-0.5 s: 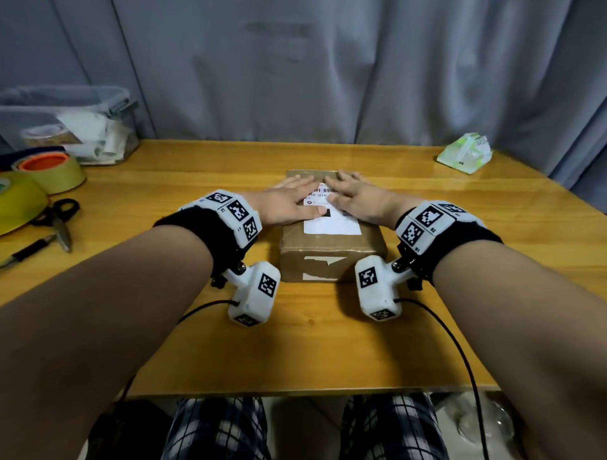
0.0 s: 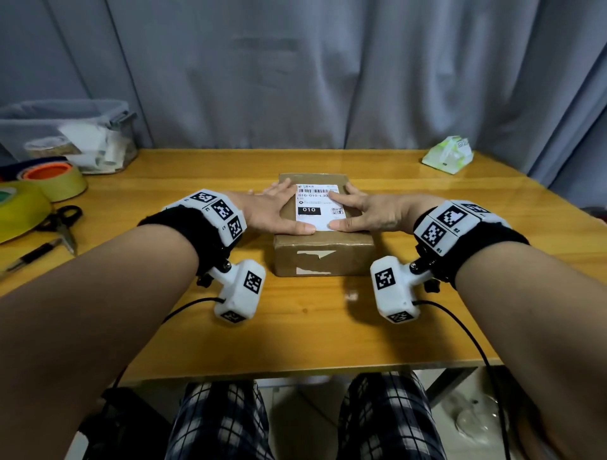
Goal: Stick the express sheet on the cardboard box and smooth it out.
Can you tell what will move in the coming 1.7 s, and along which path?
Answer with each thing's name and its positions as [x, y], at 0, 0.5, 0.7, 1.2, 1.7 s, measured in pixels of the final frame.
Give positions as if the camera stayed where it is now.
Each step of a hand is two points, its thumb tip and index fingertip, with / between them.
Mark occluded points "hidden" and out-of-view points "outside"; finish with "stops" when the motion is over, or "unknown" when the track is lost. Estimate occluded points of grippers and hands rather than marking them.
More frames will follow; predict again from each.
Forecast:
left hand: [311, 231]/[297, 185] [288, 206]/[286, 191] [282, 202]/[286, 190] [310, 197]/[309, 185] [320, 211]/[301, 182]
right hand: [329, 229]/[328, 195] [289, 218]/[292, 198] [281, 240]/[285, 212] [323, 187]/[316, 179] [318, 214]/[310, 196]

